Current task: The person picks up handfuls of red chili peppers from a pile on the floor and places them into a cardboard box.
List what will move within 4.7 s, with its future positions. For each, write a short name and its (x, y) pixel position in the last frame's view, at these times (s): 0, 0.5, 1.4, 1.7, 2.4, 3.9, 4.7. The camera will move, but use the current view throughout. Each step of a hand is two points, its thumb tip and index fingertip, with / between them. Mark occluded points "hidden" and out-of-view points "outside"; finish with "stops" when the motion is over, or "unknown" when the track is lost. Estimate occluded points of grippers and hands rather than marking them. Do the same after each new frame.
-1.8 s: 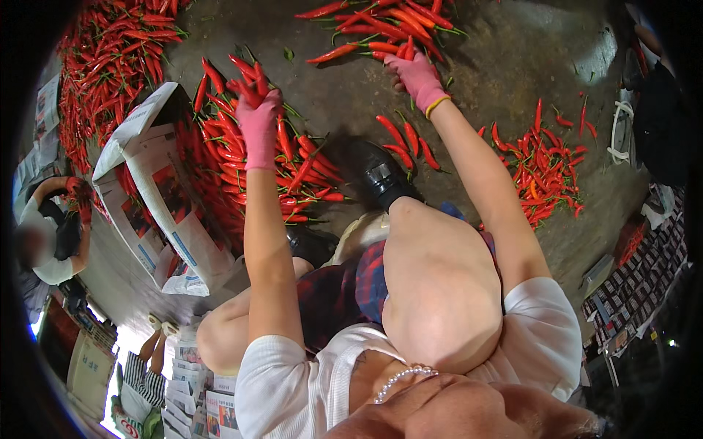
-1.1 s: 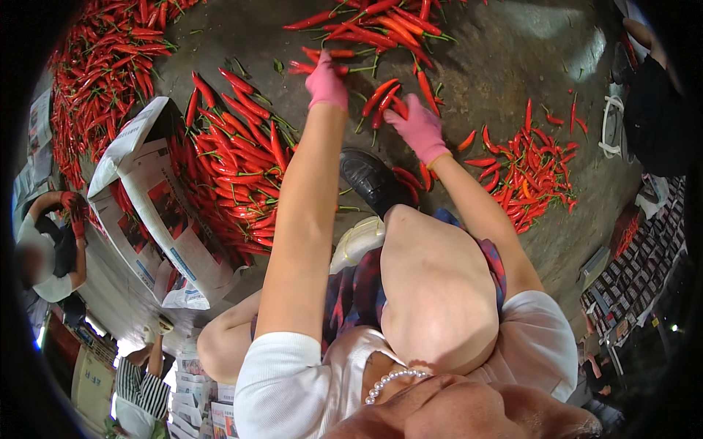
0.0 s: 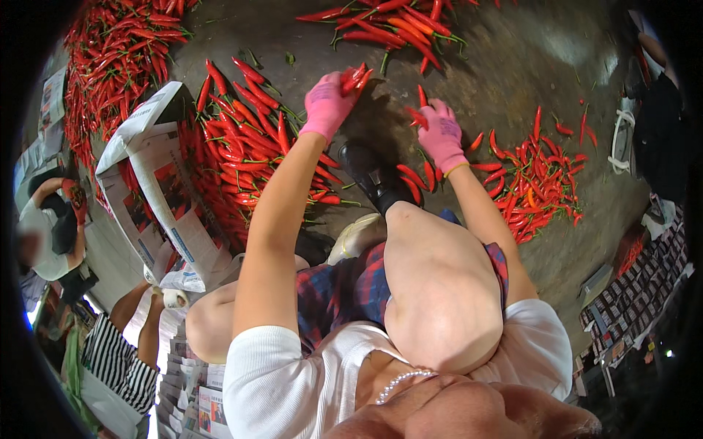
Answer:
bunch of red chili peppers: (353, 81) (382, 66) (300, 123) (298, 137) (308, 124) (302, 108) (361, 108)
handful of red chili peppers: (420, 110) (436, 89) (411, 73) (387, 79) (359, 46) (401, 75) hidden
left hand: (354, 90)/(344, 73) (386, 78)/(368, 71) (303, 115)/(312, 109) (297, 128)/(306, 122) (305, 115)/(310, 114) (296, 107)/(306, 95) (368, 113)/(363, 108)
right hand: (422, 125)/(423, 108) (426, 100)/(427, 82) (403, 78)/(397, 74) (380, 98)/(376, 91) (365, 60)/(368, 49) (403, 85)/(405, 64) (376, 115)/(374, 107)

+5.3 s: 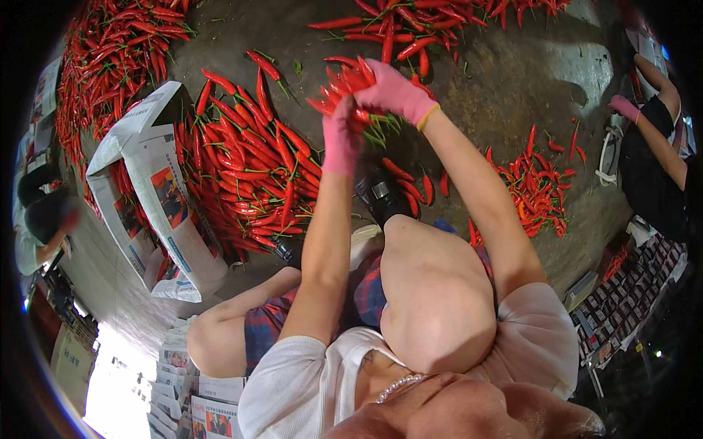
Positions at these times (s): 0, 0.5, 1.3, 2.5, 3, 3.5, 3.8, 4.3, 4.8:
bunch of red chili peppers: (349, 93) (378, 46) (411, 91) (434, 91) (336, 46) (420, 144) (462, 114) (363, 125) (284, 61)
left hand: (345, 96)/(352, 92) (373, 44)/(374, 42) (416, 97)/(419, 93) (421, 90)/(425, 92) (336, 47)/(344, 42) (423, 152)/(425, 138) (462, 113)/(464, 110) (360, 130)/(368, 124) (291, 63)/(293, 57)
right hand: (353, 95)/(351, 75) (378, 56)/(375, 51) (421, 102)/(416, 91) (423, 97)/(418, 87) (343, 52)/(342, 42) (427, 160)/(425, 137) (469, 123)/(462, 116) (371, 135)/(358, 112) (292, 62)/(293, 59)

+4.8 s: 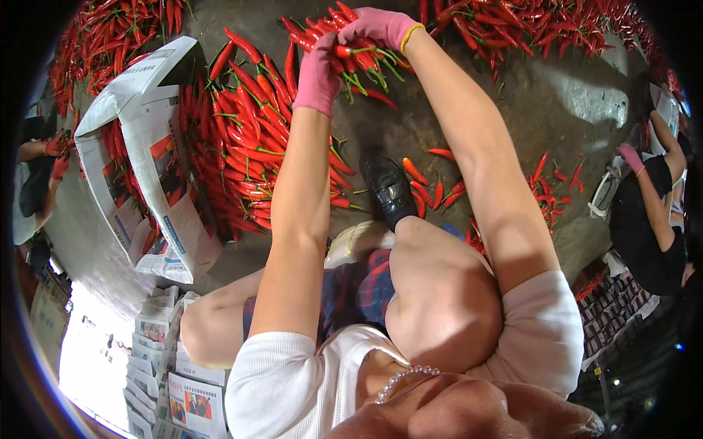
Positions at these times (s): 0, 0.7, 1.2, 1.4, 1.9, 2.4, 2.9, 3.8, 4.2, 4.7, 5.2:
bunch of red chili peppers: (338, 42) (318, 50) (140, 144) (162, 118) hidden hidden hidden hidden hidden hidden hidden
left hand: (345, 46)/(347, 41) (313, 54)/(320, 38) (114, 140)/(128, 132) (141, 97)/(149, 87) (173, 106)/(132, 102) (134, 147)/(124, 145) (141, 131)/(136, 127) (144, 130)/(139, 134) (151, 135)/(144, 138) (158, 136)/(153, 132) (154, 179)/(149, 165)
right hand: (348, 46)/(348, 43) (326, 56)/(303, 35) (144, 118)/(146, 117) (165, 91)/(165, 85) (134, 122)/(127, 103) (339, 102)/(342, 86) (353, 148)/(353, 137) (345, 160)/(346, 149) (350, 156)/(350, 147) (349, 158)/(347, 147) (456, 187)/(462, 161)

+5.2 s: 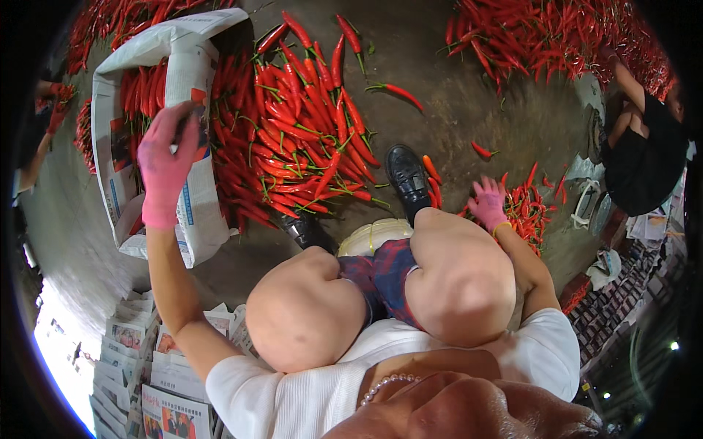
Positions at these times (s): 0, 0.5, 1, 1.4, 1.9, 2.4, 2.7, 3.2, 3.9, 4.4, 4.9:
left hand: (189, 119)/(188, 103) (418, 35)/(416, 18) (425, 81)/(421, 65) (374, 106)/(365, 95) (404, 8)/outside (355, 51)/(317, 35) (371, 102)/(349, 87) (352, 65)/(348, 60) (384, 54)/(372, 43) (321, 81)/(313, 79) (399, 79)/(381, 67)
right hand: (462, 190)/(467, 166) (433, 104)/(443, 86) (440, 82)/(444, 56) (460, 99)/(453, 91) (449, 87)/(443, 82) (444, 65)/(447, 63) (442, 56)/(443, 43) (427, 48)/(425, 44) (433, 55)/(427, 46) (391, 74)/(391, 70) (460, 182)/(456, 174)

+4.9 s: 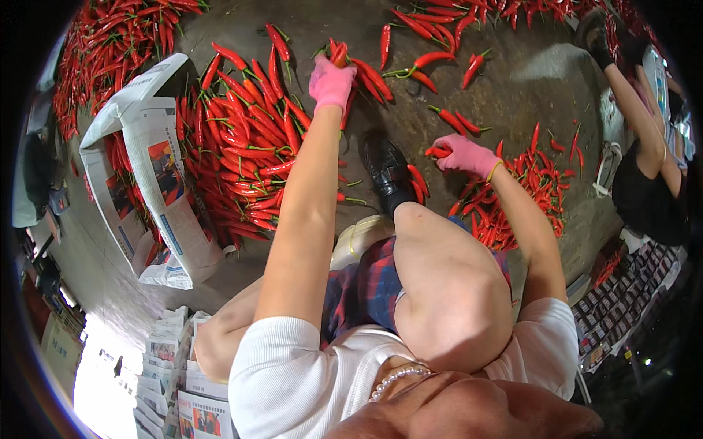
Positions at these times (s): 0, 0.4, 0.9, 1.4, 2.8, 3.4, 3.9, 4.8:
bunch of red chili peppers: (337, 54) (238, 107) (312, 110) (317, 104) (407, 116) (386, 45) (369, 83) (355, 78)
handful of red chili peppers: hidden (379, 77) (416, 140) (445, 132) (456, 61) (422, 96) (425, 56) (427, 73)
left hand: (345, 68)/(326, 61) (269, 113)/(255, 101) (323, 110)/(320, 111) (330, 111)/(323, 100) (410, 116)/(423, 107) (380, 54)/(384, 38) (360, 83)/(379, 69) (345, 83)/(361, 64)
right hand: (441, 164)/(436, 155) (386, 89)/(391, 78) (416, 149)/(416, 139) (445, 135)/(445, 134) (457, 65)/(457, 47) (432, 108)/(430, 86) (446, 66)/(441, 53) (442, 75)/(436, 65)

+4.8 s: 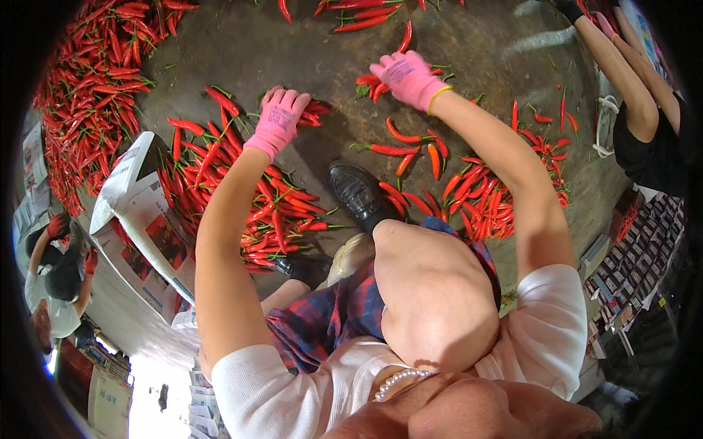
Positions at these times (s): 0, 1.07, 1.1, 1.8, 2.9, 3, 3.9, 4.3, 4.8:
bunch of red chili peppers: (305, 111) (353, 38) (358, 43) (328, 95) (341, 32) (350, 40) (370, 134) (313, 102) (343, 94)
left hand: (298, 118)/(305, 96) (355, 40)/(353, 32) (361, 44)/(359, 36) (337, 103)/(339, 91) (339, 33)/(334, 25) (350, 40)/(341, 28) (369, 147)/(356, 134) (311, 107)/(294, 93) (341, 101)/(334, 91)
right hand: (392, 81)/(382, 71) (367, 37)/(362, 29) (372, 43)/(367, 35) (344, 98)/(338, 71) (347, 37)/(346, 32) (358, 44)/(355, 33) (379, 155)/(369, 141) (317, 116)/(312, 104) (350, 100)/(344, 90)

